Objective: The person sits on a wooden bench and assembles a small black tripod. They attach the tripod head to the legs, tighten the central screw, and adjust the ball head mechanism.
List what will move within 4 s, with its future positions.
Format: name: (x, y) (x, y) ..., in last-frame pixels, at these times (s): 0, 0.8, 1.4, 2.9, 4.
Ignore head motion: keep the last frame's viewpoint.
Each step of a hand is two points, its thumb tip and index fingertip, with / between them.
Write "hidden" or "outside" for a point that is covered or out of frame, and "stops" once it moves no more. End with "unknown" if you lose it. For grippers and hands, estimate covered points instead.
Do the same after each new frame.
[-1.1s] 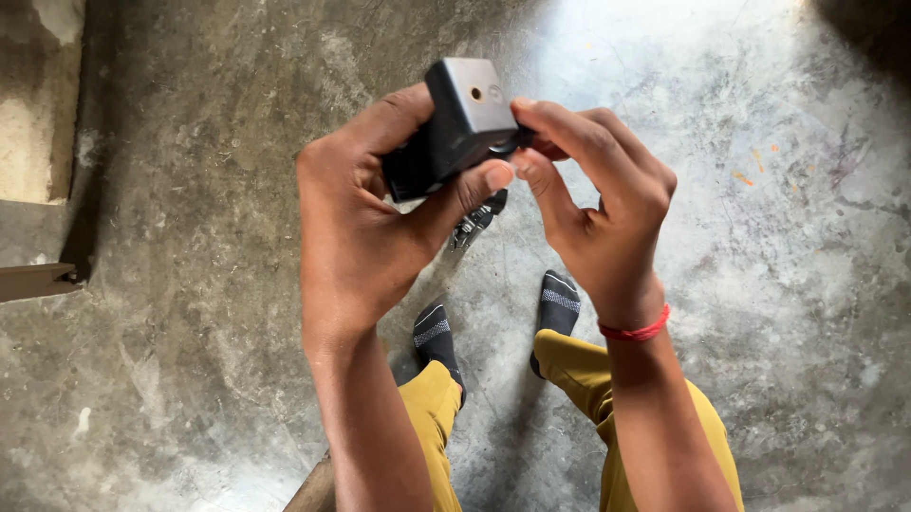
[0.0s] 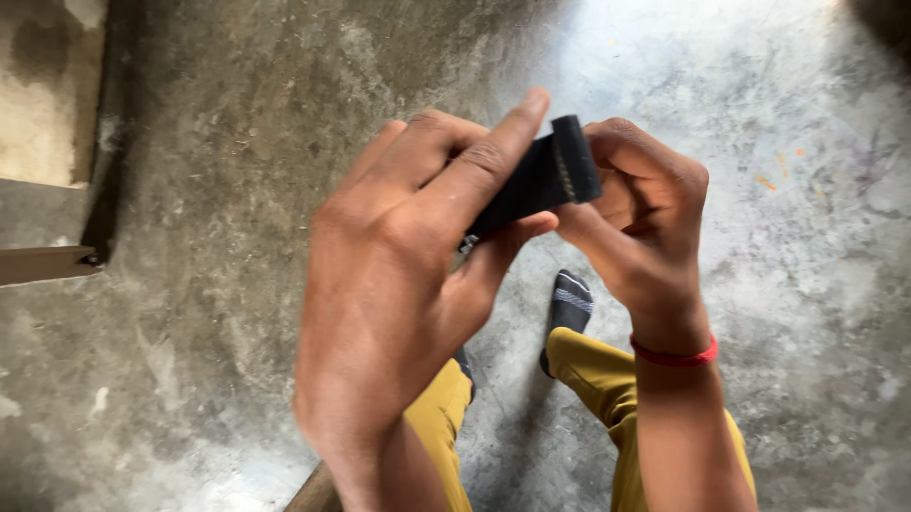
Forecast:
black tripod with phone clamp: (530, 182) (500, 197) (512, 180) (554, 169) (605, 131)
left hand: (549, 217)/(545, 90) (521, 216)/(520, 119) (518, 213)/(529, 107) (415, 94)/(457, 156) (485, 163)/(477, 147)
right hand: (545, 190)/(555, 166) (521, 213)/(517, 181) (531, 186)/(507, 182) (610, 188)/(620, 124) (667, 155)/(674, 100)

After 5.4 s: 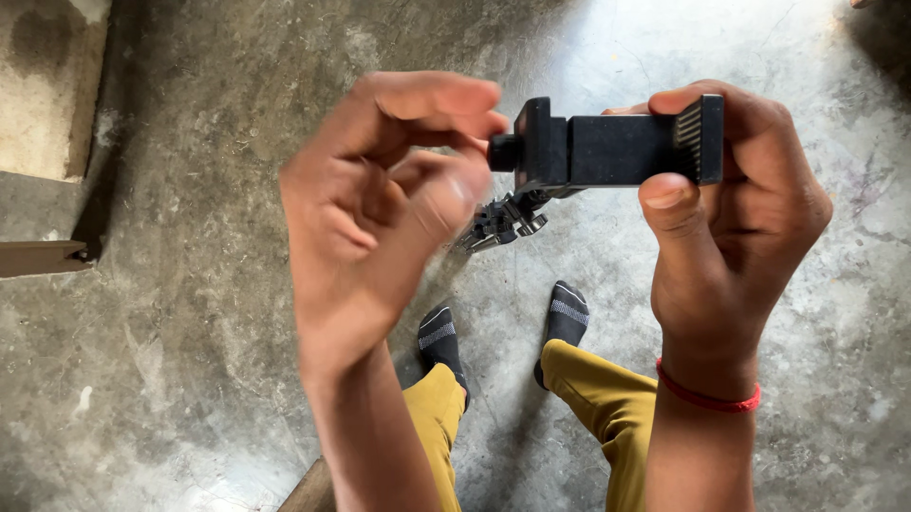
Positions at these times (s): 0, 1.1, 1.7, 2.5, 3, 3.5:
black tripod with phone clamp: (598, 152) (600, 153) (589, 146) (599, 161) (690, 189) (554, 246)
left hand: (458, 138)/(471, 130) (487, 144)/(485, 146) (358, 157)/(464, 281) (535, 170)/(522, 105) (485, 224)/(497, 161) (402, 191)/(429, 166)

